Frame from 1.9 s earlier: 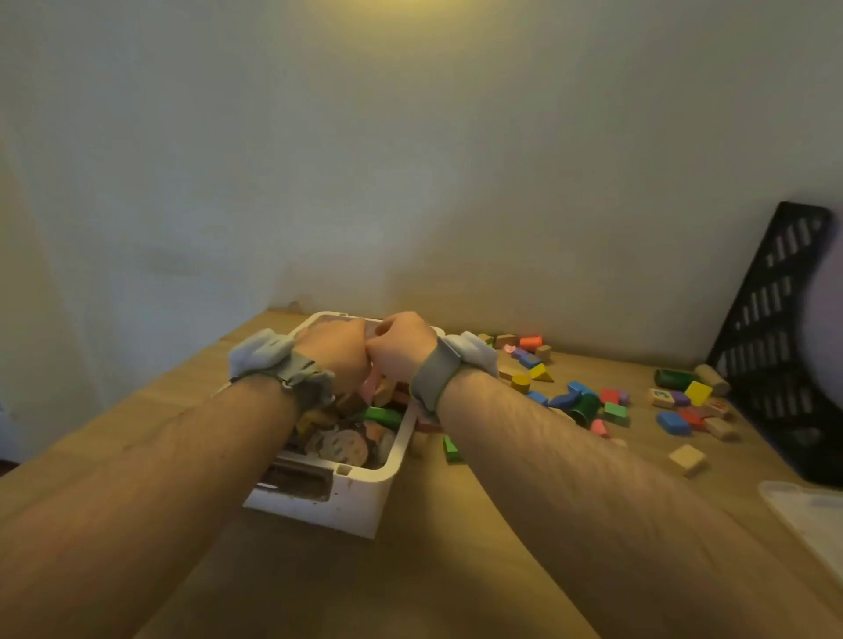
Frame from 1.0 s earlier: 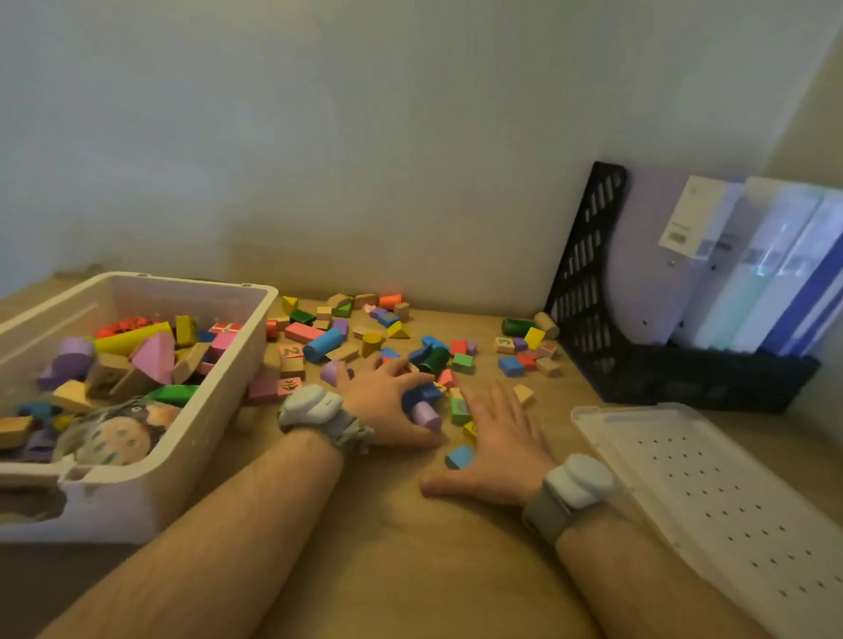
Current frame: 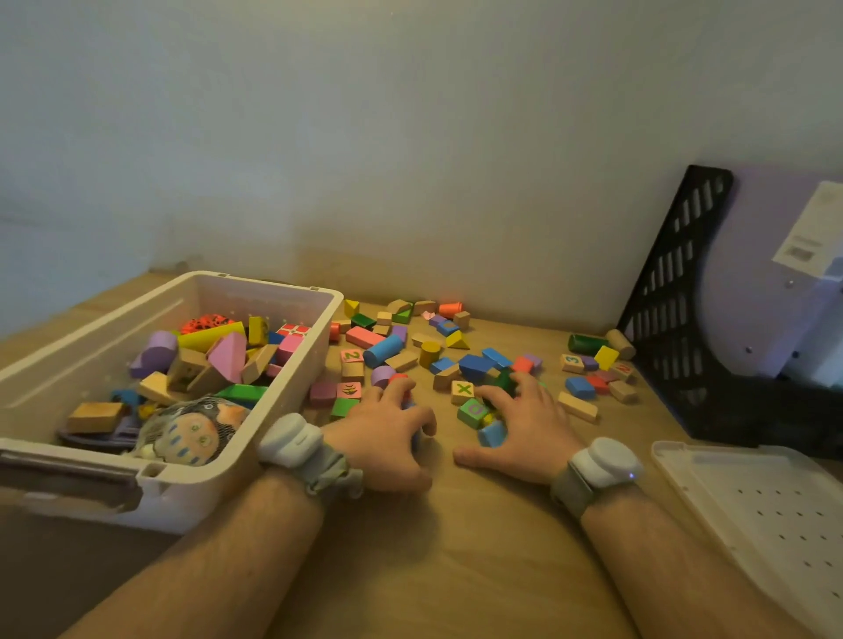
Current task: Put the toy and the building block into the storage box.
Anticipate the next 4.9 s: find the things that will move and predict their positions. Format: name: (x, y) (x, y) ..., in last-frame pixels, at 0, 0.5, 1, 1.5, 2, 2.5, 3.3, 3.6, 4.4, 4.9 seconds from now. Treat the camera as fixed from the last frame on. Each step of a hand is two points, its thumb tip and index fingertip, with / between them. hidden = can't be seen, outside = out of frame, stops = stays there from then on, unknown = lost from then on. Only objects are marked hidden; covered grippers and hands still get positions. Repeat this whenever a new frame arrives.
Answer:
handful of blocks with red cylinder: (415, 435) (437, 412) (450, 413) (433, 403) (435, 401) (479, 389) (227, 275) (233, 307) (242, 313) (242, 313)
handful of light blue and green blocks: (491, 432) (486, 441) (484, 444) (492, 437) (511, 434) (530, 425) (249, 273) (240, 305) (284, 343) (284, 343)
left hand: (426, 477)/(435, 431) (421, 431)/(438, 409) (476, 427)/(446, 370) (451, 425)/(429, 370) (456, 426)/(434, 366) (508, 417)/(476, 343) (248, 294)/(238, 287) (236, 322)/(248, 318) (468, 375)/(452, 336) (530, 421)/(497, 356)
right hand: (452, 448)/(476, 381) (454, 453)/(472, 380) (451, 451)/(482, 391) (460, 446)/(486, 399) (489, 441)/(502, 420) (512, 444)/(509, 413) (229, 297)/(236, 282) (225, 315)/(241, 300) (501, 364)/(508, 354) (581, 368)/(598, 358)

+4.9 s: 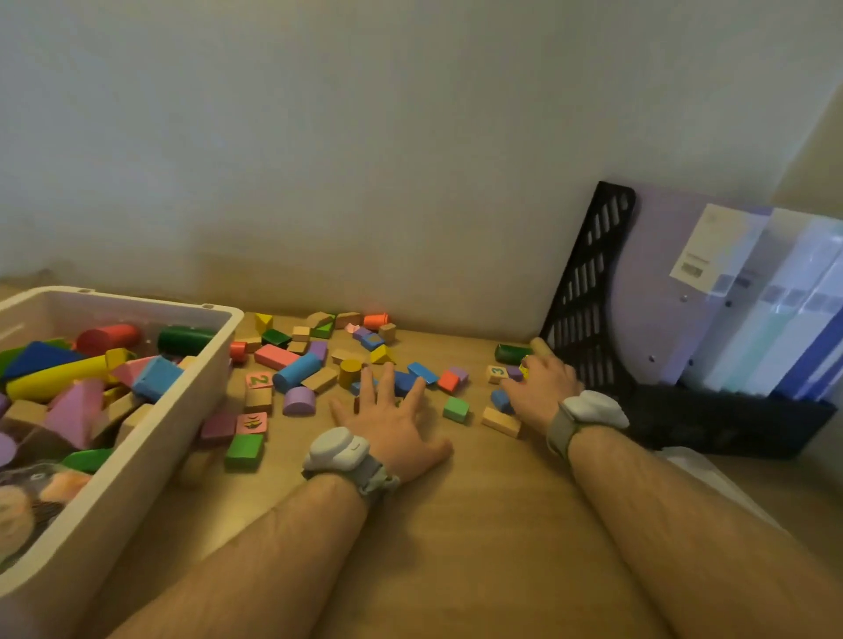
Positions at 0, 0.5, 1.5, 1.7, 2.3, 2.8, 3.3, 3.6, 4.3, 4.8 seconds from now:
handful of dark blue and yellow blocks: (403, 383) (405, 389) (409, 399) (408, 410) (356, 461) (351, 481) (352, 463) (357, 447) (124, 282) outside
handful of blocks with dark green cylinder: (514, 354) (510, 353) (489, 396) (466, 413) (422, 425) (421, 426) (440, 414) (451, 403) (255, 315) (3, 441)
left hand: (455, 442)/(422, 373) (426, 411)/(411, 383) (407, 406)/(412, 387) (407, 408)/(410, 397) (388, 491)/(371, 431) (378, 525)/(371, 450) (367, 501)/(366, 434) (376, 482)/(370, 417) (172, 326)/(153, 267) outside/(29, 407)
right hand: (506, 381)/(522, 369) (492, 362)/(513, 343) (454, 406)/(476, 373) (433, 427)/(456, 388) (373, 460)/(409, 401) (392, 472)/(398, 407) (415, 450)/(417, 409) (415, 437)/(425, 390) (188, 351)/(208, 310) outside

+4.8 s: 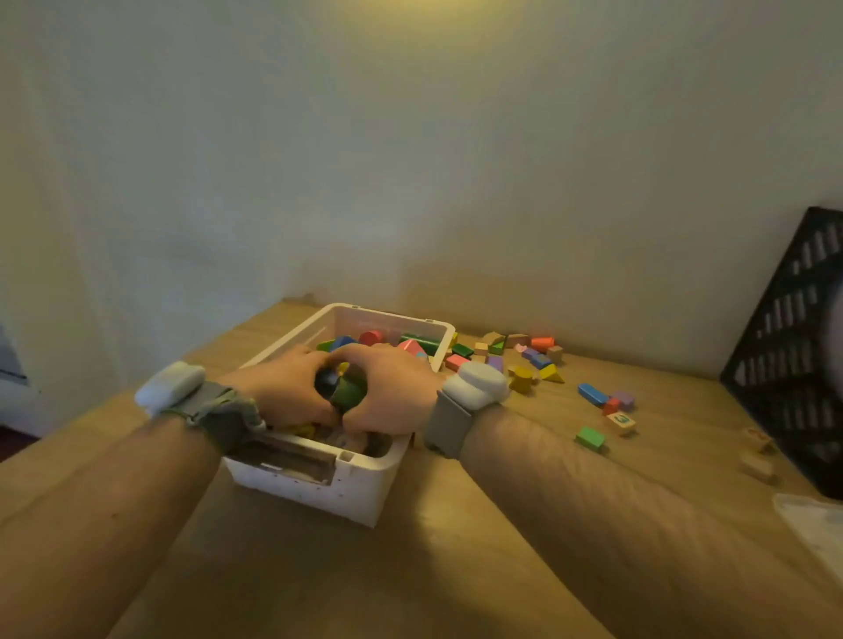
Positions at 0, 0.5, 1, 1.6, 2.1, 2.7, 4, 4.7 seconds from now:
handful of small pink and green blocks: hidden hidden (675, 516) (611, 478) (568, 453) hidden (574, 442) (381, 337)
handful of blocks with flat blue bar: (593, 395) (593, 395) (593, 395) (593, 395) (593, 394) (570, 410) (595, 466) (445, 358)
left hand: (351, 421)/(350, 375) (483, 397)/(473, 312) (696, 547)/(668, 483) (619, 447)/(601, 436) (577, 450)/(557, 437) (557, 441)/(538, 427) (588, 444)/(561, 438) (398, 337)/(380, 341)
right hand: (335, 413)/(326, 355) (494, 385)/(503, 367) (684, 467)/(709, 451) (679, 428)/(731, 421) (567, 404)/(612, 382) (560, 413)/(579, 413) (594, 466)/(608, 468) (460, 361)/(458, 337)

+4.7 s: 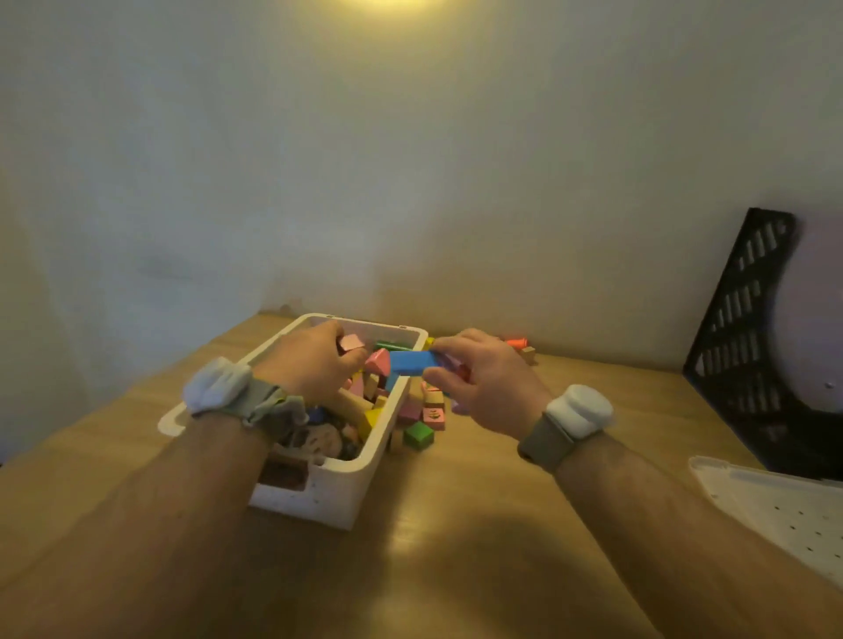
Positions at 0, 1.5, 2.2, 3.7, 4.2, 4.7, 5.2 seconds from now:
white plastic storage box: (316, 422) (316, 422) (325, 417) (606, 461) (673, 448) (668, 415) (668, 415)
handful of small pink and green blocks: (350, 344) (286, 419) hidden hidden hidden hidden hidden
left hand: (369, 344)/(351, 348) (507, 463)/(496, 400) (341, 375)/(301, 341) unknown
right hand: (428, 364)/(426, 342) (545, 424)/(547, 402) (372, 350)/(407, 331) (699, 469)/(695, 475) (732, 410)/(784, 429) (631, 411)/(658, 399) (577, 385)/(606, 342)

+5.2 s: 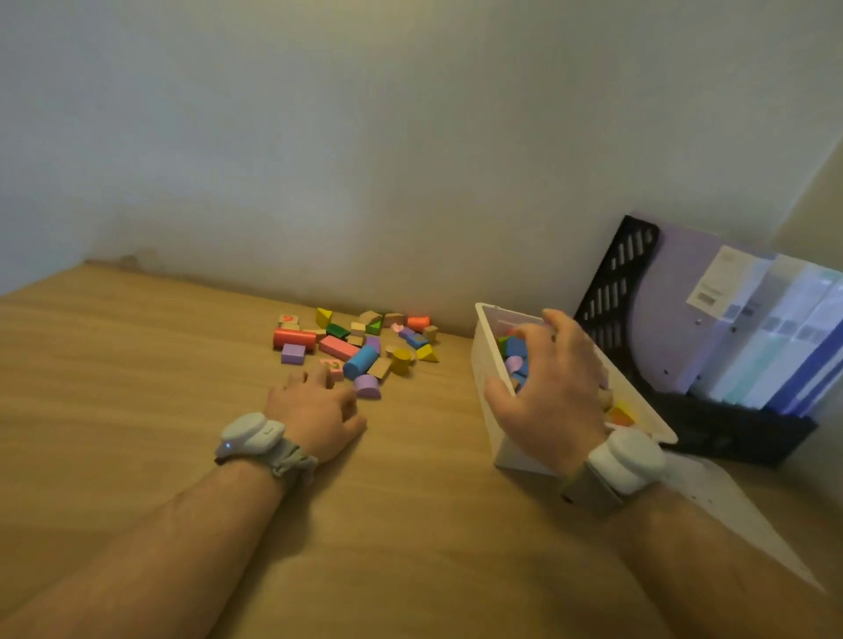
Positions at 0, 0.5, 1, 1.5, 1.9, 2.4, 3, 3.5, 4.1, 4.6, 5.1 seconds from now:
handful of blocks with pink picture tile: (337, 403) (335, 400) (341, 404) (339, 413) (341, 412) (373, 425) (398, 418) (419, 392) (506, 384) (566, 379) (566, 379)
handful of blocks with blue cylinder: (361, 361) (356, 364) (376, 392) (406, 431) (411, 432) (437, 446) (457, 439) (530, 382) (526, 389) stops
left hand: (372, 417)/(359, 397) (349, 394)/(335, 379) (356, 402)/(339, 389) (354, 420)/(343, 395) (362, 420)/(347, 395) (397, 434)/(381, 402) (424, 422)/(403, 395) (444, 396)/(422, 374) (585, 385)/(563, 364) (457, 354)/(438, 316) (344, 374)/(328, 334)
right hand: (494, 373)/(522, 331) (336, 383)/(348, 335) (356, 398)/(374, 379) (390, 449)/(395, 413) (393, 450)/(399, 414) (416, 469)/(416, 432) (442, 472)/(433, 416) (520, 390)/(511, 352) (644, 316)/(591, 333) (587, 320)/(580, 332) (390, 345)/(423, 332)

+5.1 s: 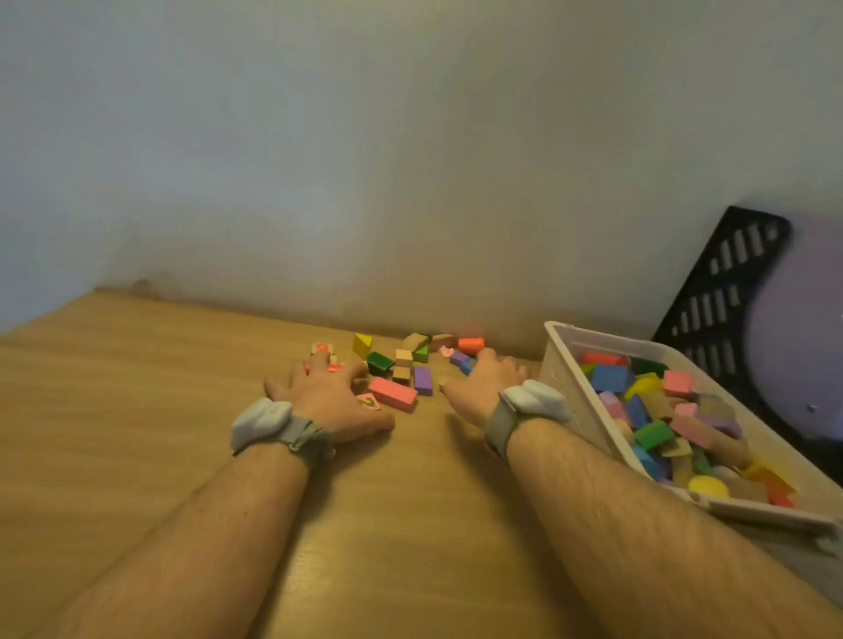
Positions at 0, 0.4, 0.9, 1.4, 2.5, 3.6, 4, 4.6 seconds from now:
handful of blocks with long pink bar: (391, 393) (388, 390) (407, 404) (413, 444) (433, 472) (618, 354) (721, 384) (685, 407)
handful of blocks with orange cylinder: (470, 345) (463, 341) hidden hidden (518, 477) (696, 441) (711, 444) (727, 454)
left hand: (392, 419)/(368, 366) (401, 402)/(376, 371) (418, 419)/(400, 382) (419, 448)/(406, 418) (444, 485)/(416, 459) (621, 370)/(594, 370) (738, 380)/(684, 380) (543, 406)/(526, 375)
right hand: (444, 378)/(481, 358) (410, 360)/(454, 337) (417, 367)/(439, 369) (441, 436)/(452, 439) (484, 504)/(501, 452) (698, 400)/(688, 390) (762, 362)/(700, 376) (747, 374)/(697, 384)

